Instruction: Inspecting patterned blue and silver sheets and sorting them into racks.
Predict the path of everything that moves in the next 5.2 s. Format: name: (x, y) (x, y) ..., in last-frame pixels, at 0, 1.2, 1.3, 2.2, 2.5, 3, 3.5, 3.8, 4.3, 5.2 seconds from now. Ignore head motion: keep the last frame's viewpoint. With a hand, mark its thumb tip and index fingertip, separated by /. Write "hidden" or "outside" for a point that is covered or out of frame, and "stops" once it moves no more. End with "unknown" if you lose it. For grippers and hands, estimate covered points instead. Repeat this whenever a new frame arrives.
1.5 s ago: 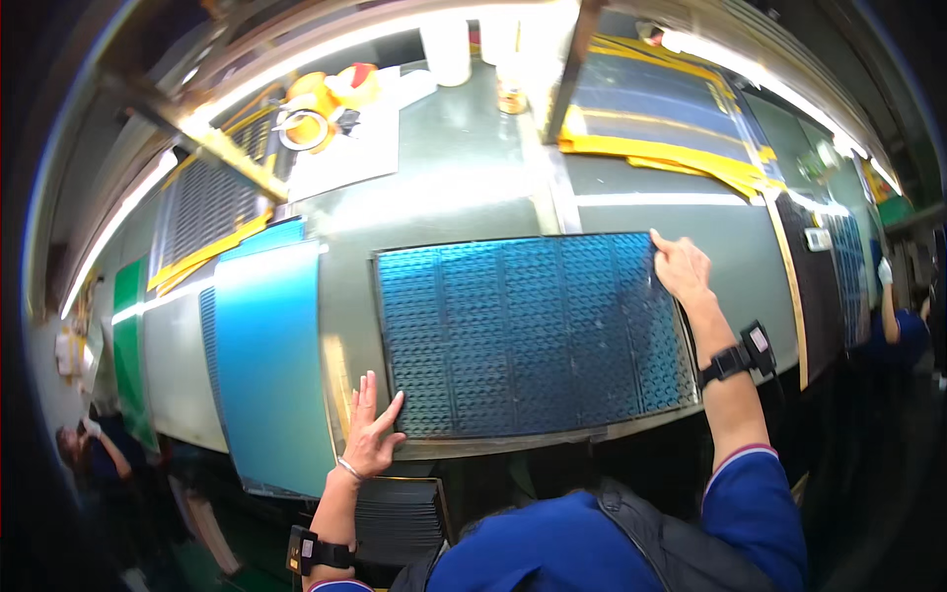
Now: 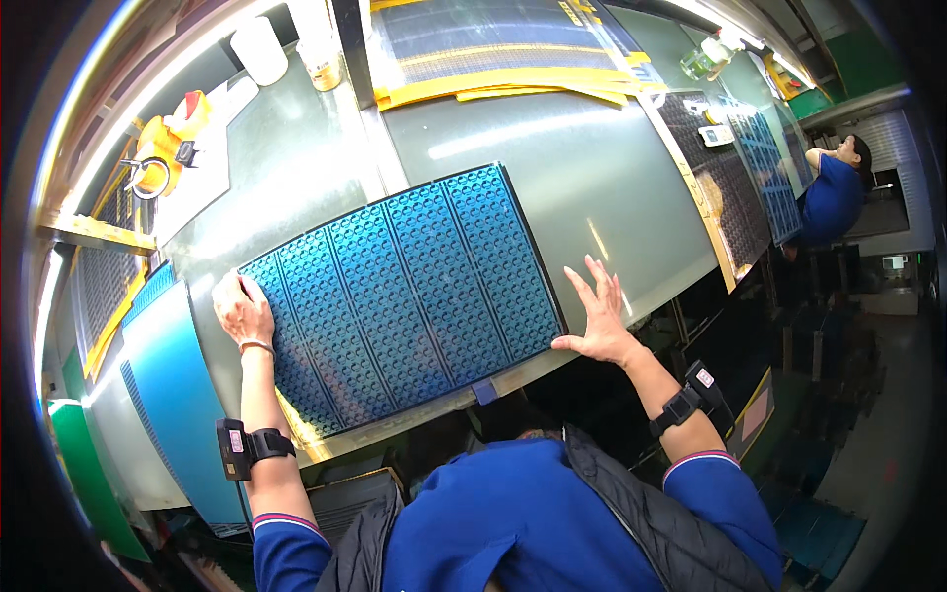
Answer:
blue panel with patterned face and plain back: (402, 300) (397, 294) (398, 306) (404, 242) (377, 279) (447, 256) stops
plain blue panel: (180, 407) (180, 407) (180, 407) (213, 449) (221, 416) (208, 425) (172, 501) (256, 450) (289, 408) (300, 391)
transparent film with black pattern: hidden hidden hidden hidden hidden hidden hidden (252, 476) (287, 416) (298, 397)
left hand: (245, 279)/(238, 273) (317, 400)/(285, 387) (292, 399)/(272, 393) (295, 495)/(266, 493) (275, 495)/(278, 497) (258, 502)/(260, 508) (258, 580)/(238, 576) (330, 541)/(307, 524) (391, 493)/(369, 486) (403, 471)/(389, 464)
right hand: (554, 347)/(569, 270) (555, 364)/(560, 301) (557, 394)/(557, 335) (496, 210)/(527, 177) (415, 375)/(396, 353) (429, 420)/(418, 405) (350, 480)/(335, 454) (335, 461)/(306, 460) (364, 422)/(347, 422) (409, 422)/(384, 413)

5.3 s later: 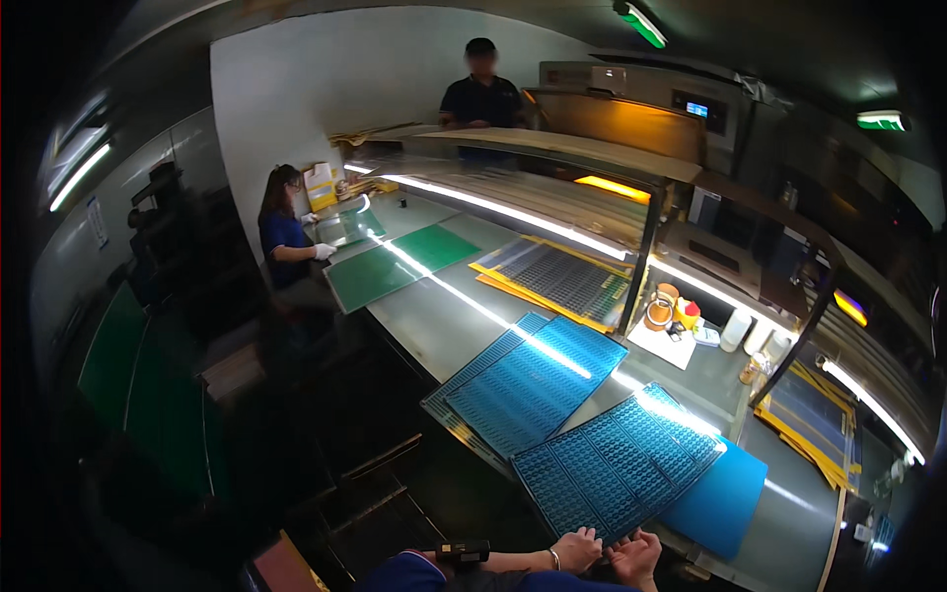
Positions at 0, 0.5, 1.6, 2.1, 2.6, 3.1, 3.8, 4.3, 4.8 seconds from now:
plain blue panel: (618, 468) (616, 469) (609, 472) (623, 462) (632, 464) (638, 466) (691, 509) hidden outside
transparent film with black pattern: (618, 468) (616, 469) (610, 472) (617, 462) (628, 463) (636, 460) (680, 456) (654, 446) (629, 429)
left hand: (591, 556)/(589, 545) (595, 555)/(590, 552) (587, 559)/(580, 554) (570, 558)/(564, 553) (576, 549)/(568, 542) (621, 521)/(613, 515) (649, 452)/(644, 451) (610, 419)/(605, 425) (587, 424)/(585, 427)
right hand: (641, 535)/(634, 525) (634, 536)/(624, 528) (611, 544)/(615, 533) (591, 525)/(591, 521) (600, 517)/(600, 514) (602, 527)/(602, 521) (708, 511)/(709, 499) unknown

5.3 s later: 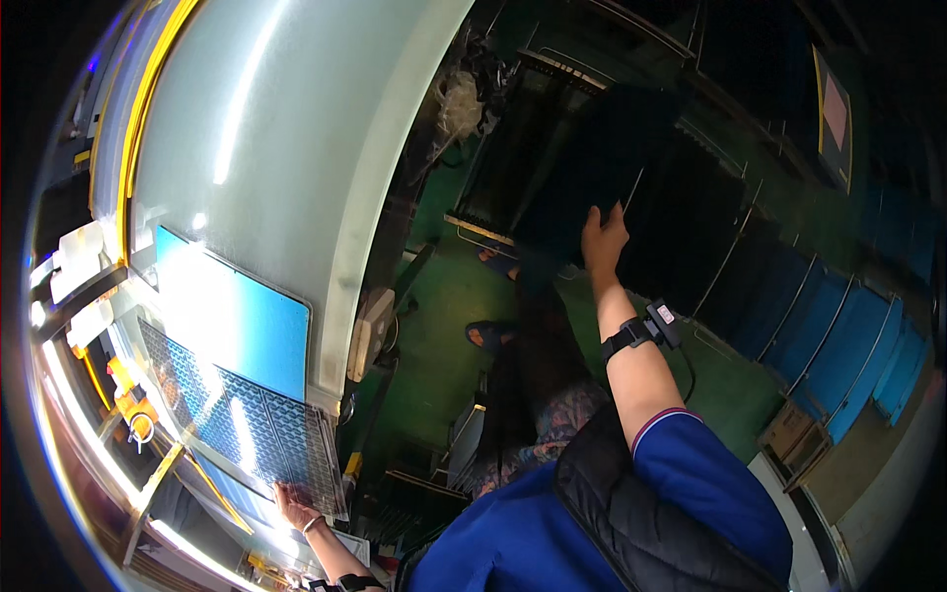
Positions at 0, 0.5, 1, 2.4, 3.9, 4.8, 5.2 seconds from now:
plain blue panel: (599, 175) (594, 157) (569, 149) hidden hidden hidden hidden
transparent film with black pattern: (244, 422) (247, 424) (249, 434) (324, 413) (284, 305) (252, 381) (263, 374)
left hand: (274, 485)/(277, 481) (274, 488)/(278, 484) (274, 487)/(278, 484) (392, 502)/(392, 484) unknown
right hand: (594, 208)/(611, 193) (580, 188)/(599, 171) (563, 163)/(593, 147) (400, 311)/(391, 282) (284, 205)/(274, 186) (287, 203)/(276, 188) (190, 257)/(187, 196)

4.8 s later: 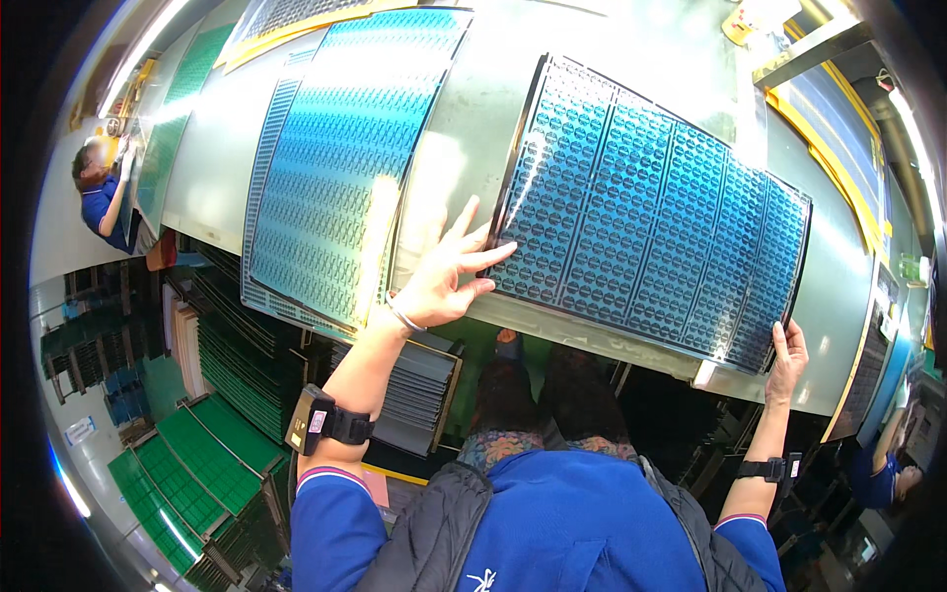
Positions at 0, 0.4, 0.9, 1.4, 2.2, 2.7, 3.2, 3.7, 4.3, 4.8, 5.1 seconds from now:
blue panel with patterned face and plain back: (651, 222) (651, 222) (651, 222) (651, 222) (651, 222) (651, 222) (651, 222) (651, 222) (668, 234) (624, 304) (657, 314)
transparent film with black pattern: (651, 222) (653, 237) (671, 233) (674, 235) (664, 231) (671, 235) (680, 239) (677, 238) (681, 233) (626, 317) (664, 344)
left hand: (492, 290)/(521, 249) (468, 292)/(498, 250) (467, 293)/(496, 248) (470, 293)/(497, 250) (483, 292)/(491, 254) (578, 129)/(567, 86) (555, 109)/(547, 79) (549, 111)/(540, 78) (523, 102)/(507, 70) (493, 351)/(480, 304) (400, 266)/(362, 231)
right hand: (779, 328)/(783, 315) (804, 284)/(810, 254) (790, 228)/(789, 206) (792, 232)/(788, 208) (781, 232)/(792, 206) (776, 231)/(798, 214) (738, 381)/(776, 336) (741, 373)/(779, 332) (790, 255)/(809, 234) (693, 440)/(712, 410) (767, 444)/(762, 440)

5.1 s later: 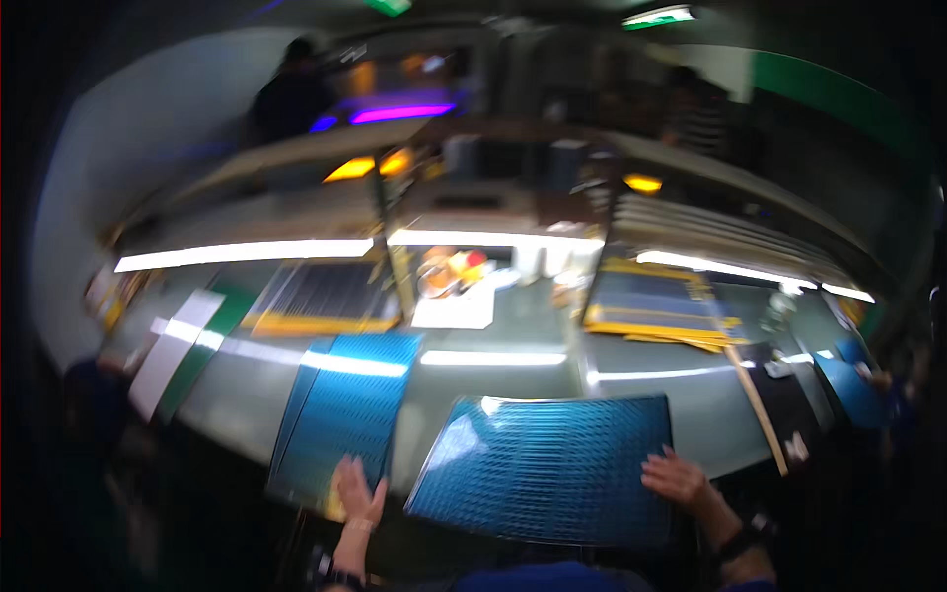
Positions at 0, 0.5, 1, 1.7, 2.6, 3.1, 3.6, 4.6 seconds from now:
blue panel with patterned face and plain back: (547, 466) (702, 108) hidden hidden hidden hidden hidden (314, 212)
transparent film with black pattern: (547, 466) (703, 107) hidden hidden hidden hidden hidden hidden
plain blue panel: hidden hidden hidden hidden outside outside (579, 417) (546, 440)
left hand: (390, 485)/(364, 463) (393, 523)/(369, 497) (369, 518)/(364, 493) (522, 547)/(524, 505) outside outside (396, 512)/(393, 502) (419, 553)/(405, 516)
right hand: (661, 482)/(649, 480) (736, 190)/(737, 192) (608, 377)/(608, 371) outside outside outside (598, 477)/(595, 468) (551, 480)/(542, 486)

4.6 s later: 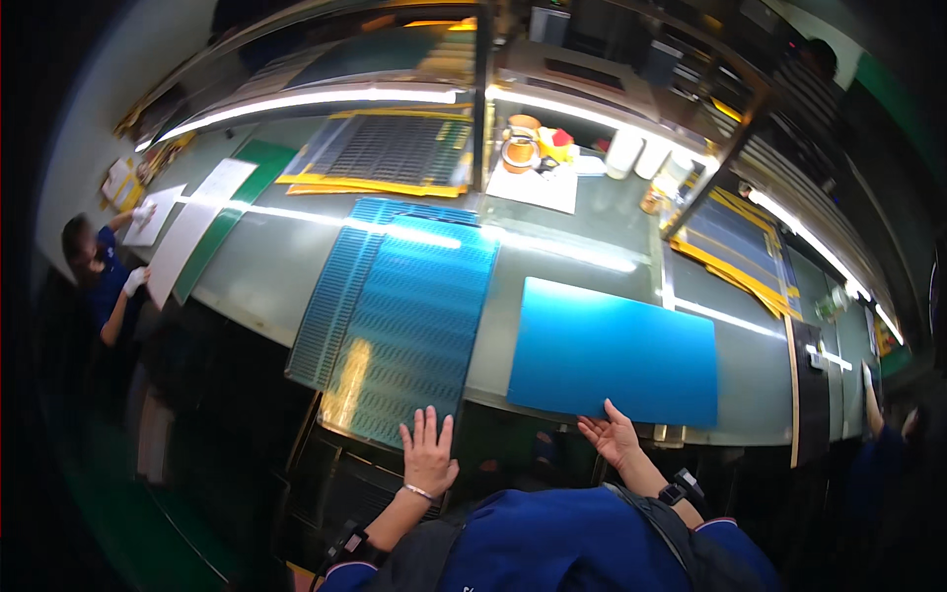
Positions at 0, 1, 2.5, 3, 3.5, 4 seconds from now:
plain blue panel: (614, 355) (630, 373) (618, 340) (596, 341) stops
blue panel with wavy patterned film: (414, 326) (414, 326) (414, 326) (399, 326) (407, 320) (392, 325)
left hand: (455, 459)/(448, 416) (482, 421)/(491, 390) (522, 368)/(506, 363) (452, 441)/(448, 420) (454, 425)/(452, 413) (443, 442)/(437, 432)
right hand: (609, 400)/(595, 403) (617, 410)/(606, 408) (632, 407)/(654, 375) (512, 339)/(500, 316) (476, 327)/(460, 304) (476, 364)/(448, 331)

